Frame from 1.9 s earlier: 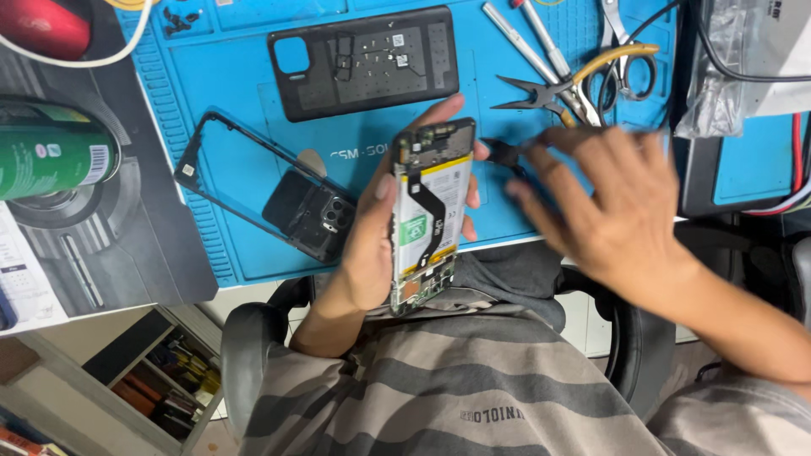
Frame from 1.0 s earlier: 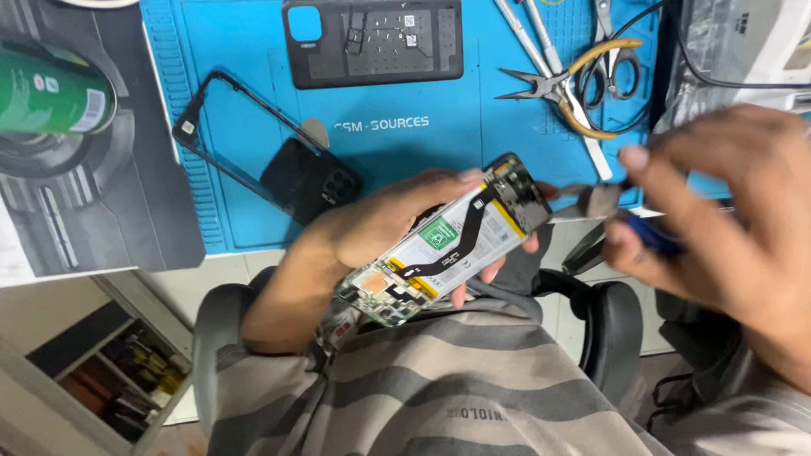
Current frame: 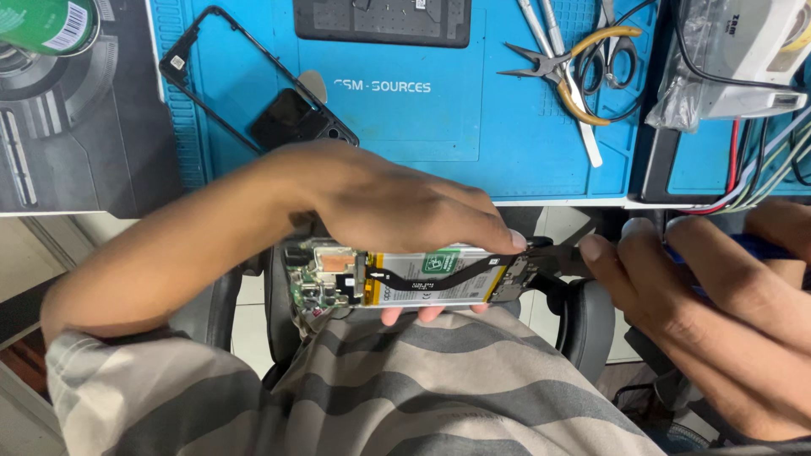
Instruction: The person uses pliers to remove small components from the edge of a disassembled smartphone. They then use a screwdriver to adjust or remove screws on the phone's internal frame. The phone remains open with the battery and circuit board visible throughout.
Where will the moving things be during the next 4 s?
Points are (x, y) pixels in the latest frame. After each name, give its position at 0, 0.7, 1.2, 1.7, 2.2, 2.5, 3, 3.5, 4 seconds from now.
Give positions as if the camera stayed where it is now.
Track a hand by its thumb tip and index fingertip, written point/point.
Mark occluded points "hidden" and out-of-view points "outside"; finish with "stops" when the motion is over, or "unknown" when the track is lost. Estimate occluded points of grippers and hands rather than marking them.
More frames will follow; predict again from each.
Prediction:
opened smartphone with exposed battery: (418, 276) (422, 273) (422, 273) (408, 262) (414, 232) (413, 248) (420, 270) (422, 269) (426, 265)
blue-handled cutting pliers: (659, 260) (659, 260) (666, 264) (637, 269) (637, 256) (647, 253) (641, 250) (633, 245) (641, 251)
left hand: (511, 245)/(444, 313) (525, 238)/(449, 306) (527, 240)/(479, 293) (560, 244)/(539, 256) (565, 216)/(541, 229) (539, 202)/(533, 186) (544, 208)/(475, 258) (544, 202)/(492, 259) (562, 185)/(471, 286)
right hand: (712, 257)/(611, 246) (656, 282)/(616, 248) (646, 283)/(609, 249) (672, 305)/(589, 262) (623, 285)/(579, 242) (628, 275)/(599, 245) (622, 270)/(606, 232) (612, 273)/(605, 241) (614, 265)/(610, 229)

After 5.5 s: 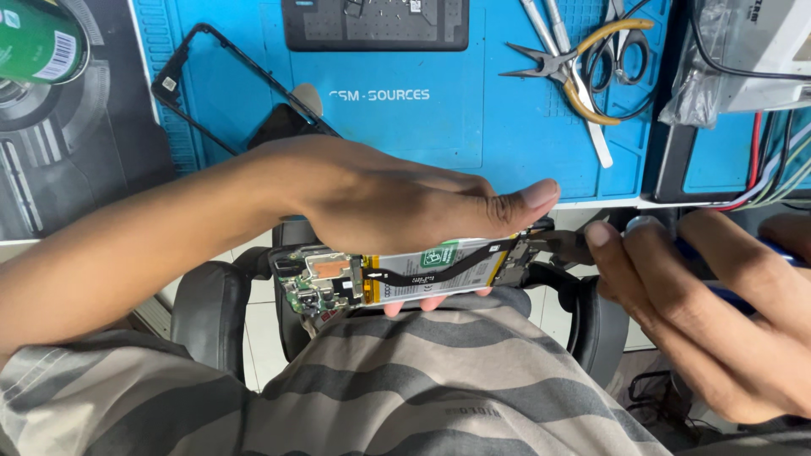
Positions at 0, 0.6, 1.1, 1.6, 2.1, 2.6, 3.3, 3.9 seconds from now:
opened smartphone with exposed battery: (413, 270) (400, 256) (400, 243) (396, 249) (396, 250) (400, 248) (396, 248) (397, 254)
blue-handled cutting pliers: (665, 251) (653, 250) (641, 233) (641, 230) (653, 244) (645, 237) (657, 237) (647, 253)
left hand: (535, 203)/(439, 247) (552, 219)/(555, 204) (521, 195)/(478, 198) (531, 208)/(527, 200) (522, 190)/(505, 197) (539, 195)/(528, 196) (522, 193)/(488, 196) (540, 228)/(520, 216)
right hand: (650, 269)/(604, 241) (629, 289)/(570, 239) (609, 247)/(569, 208) (622, 250)/(569, 216) (626, 274)/(581, 232) (616, 254)/(576, 218) (628, 258)/(585, 214) (614, 305)/(567, 243)

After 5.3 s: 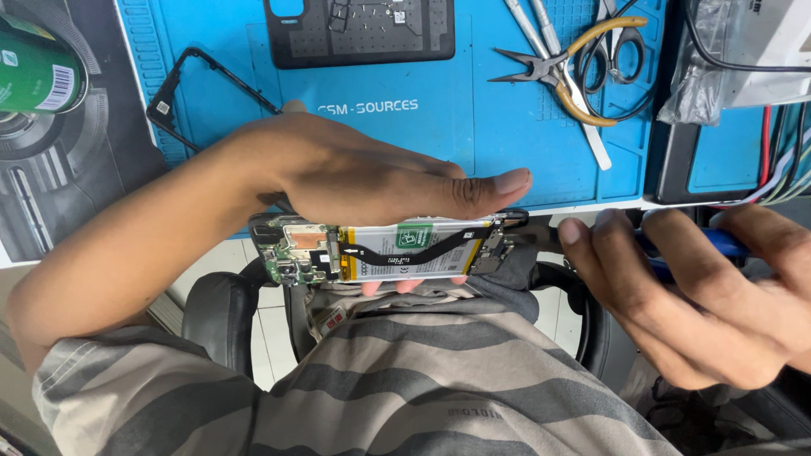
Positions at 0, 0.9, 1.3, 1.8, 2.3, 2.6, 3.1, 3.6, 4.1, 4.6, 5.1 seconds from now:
opened smartphone with exposed battery: (389, 248) (393, 251) (392, 253) (403, 251) (402, 249) (398, 249) (400, 252) (402, 250) (403, 253) (403, 244) (406, 242)
blue-handled cutting pliers: (644, 243) (632, 239) (626, 238) (616, 248) (626, 237) (630, 243) (615, 243) (625, 233) (615, 250) (636, 221) (651, 220)
left hand: (499, 191)/(517, 183) (498, 202)/(388, 216) (519, 216)/(486, 227) (542, 233)/(545, 225) (514, 204)/(511, 211) (509, 196)/(534, 206) (537, 235)/(544, 225) (492, 204)/(531, 188) (529, 237)/(534, 214) (491, 198)/(496, 194) (508, 190)/(473, 214)
right hand: (620, 264)/(566, 238) (603, 260)/(564, 216) (606, 261)/(560, 219) (603, 293)/(563, 236) (601, 249)/(561, 215) (601, 258)/(560, 218) (598, 273)/(551, 232) (586, 244)/(557, 216) (602, 288)/(558, 238) (587, 233)/(565, 198) (599, 231)/(576, 197)

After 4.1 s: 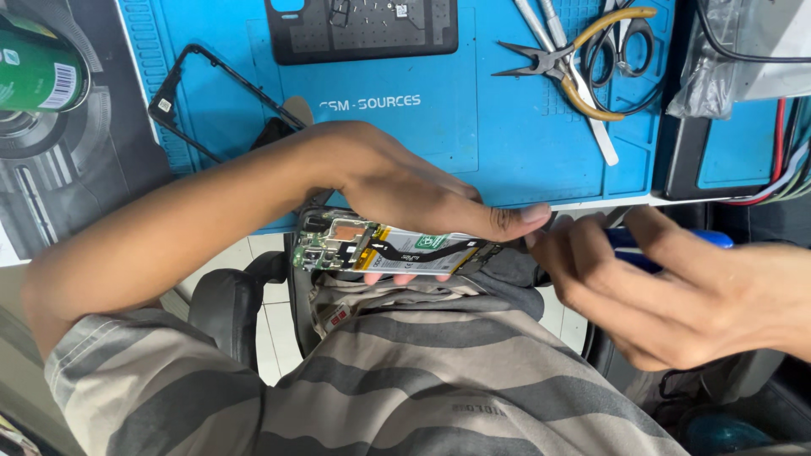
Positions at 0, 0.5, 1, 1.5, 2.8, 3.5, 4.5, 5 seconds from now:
opened smartphone with exposed battery: (405, 250) (406, 240) (408, 238) (405, 235) (399, 229) (402, 236) stops
blue-handled cutting pliers: (618, 244) (640, 215) (655, 214) (654, 220) (646, 218) (654, 220) (640, 218) (646, 224)
left hand: (532, 231)/(537, 210) (494, 193)/(499, 190) (511, 184)/(475, 211) (504, 176)/(481, 209) (499, 161)/(510, 187) (509, 192)/(404, 193) (515, 188)/(420, 207) (501, 186)/(438, 216)
right hand: (606, 283)/(561, 233) (591, 228)/(568, 192) (603, 225)/(579, 192) (596, 227)/(579, 195) (596, 229)/(577, 193) (605, 247)/(568, 198) (594, 224)/(562, 191) (602, 229)/(575, 199)

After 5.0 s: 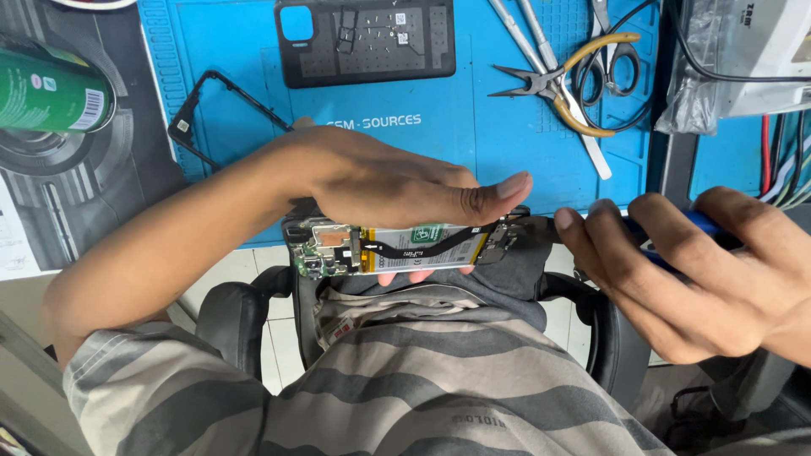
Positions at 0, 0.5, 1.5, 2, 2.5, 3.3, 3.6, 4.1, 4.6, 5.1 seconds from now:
opened smartphone with exposed battery: (405, 246) (405, 245) (396, 254) (403, 246) (413, 250) (422, 253) (415, 253) (403, 249) (410, 246) (404, 252)
blue-handled cutting pliers: (639, 234) (634, 236) (630, 241) (631, 229) (642, 206) (628, 220) (632, 213) (623, 221) (635, 222) (626, 230)
left hand: (498, 199)/(440, 228) (498, 198)/(408, 222) (515, 224)/(409, 218) (504, 201)/(398, 222) (498, 194)/(435, 242) (505, 206)/(458, 232) (502, 207)/(447, 237) (501, 201)/(434, 258) (492, 184)/(418, 246) (492, 200)/(408, 231)
right hand: (597, 240)/(570, 211) (603, 254)/(569, 221) (589, 265)/(551, 219) (584, 237)/(555, 200) (587, 241)/(577, 191) (587, 237)/(579, 191) (583, 238)/(572, 191) (586, 229)/(560, 197) (589, 234)/(572, 198) (598, 236)/(559, 209)

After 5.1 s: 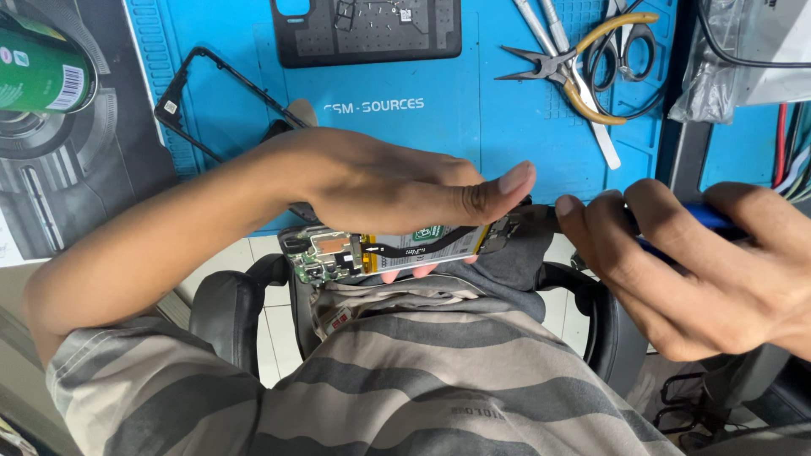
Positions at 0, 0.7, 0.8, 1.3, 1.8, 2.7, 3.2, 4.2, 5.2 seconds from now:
opened smartphone with exposed battery: (405, 244) (397, 233) (409, 226) (516, 189) (517, 190) (511, 189) (512, 187) stops
blue-handled cutting pliers: (640, 224) (636, 225) (653, 190) (597, 248) (588, 251) (580, 251) (575, 250) (576, 238) (573, 207)
left hand: (499, 192)/(409, 223) (524, 216)/(413, 240) (513, 185)/(453, 242) (490, 239)/(538, 136) (485, 256)/(532, 137) (480, 244)/(526, 129) (491, 237)/(526, 129) (488, 230)/(521, 127) (490, 217)/(531, 135)
right hand: (609, 230)/(569, 201) (594, 260)/(559, 205) (616, 219)/(581, 176) (572, 234)/(596, 196) (560, 239)/(582, 202) (551, 236)/(578, 200) (551, 231)/(578, 200) (559, 227)/(582, 197) (586, 232)/(592, 184)

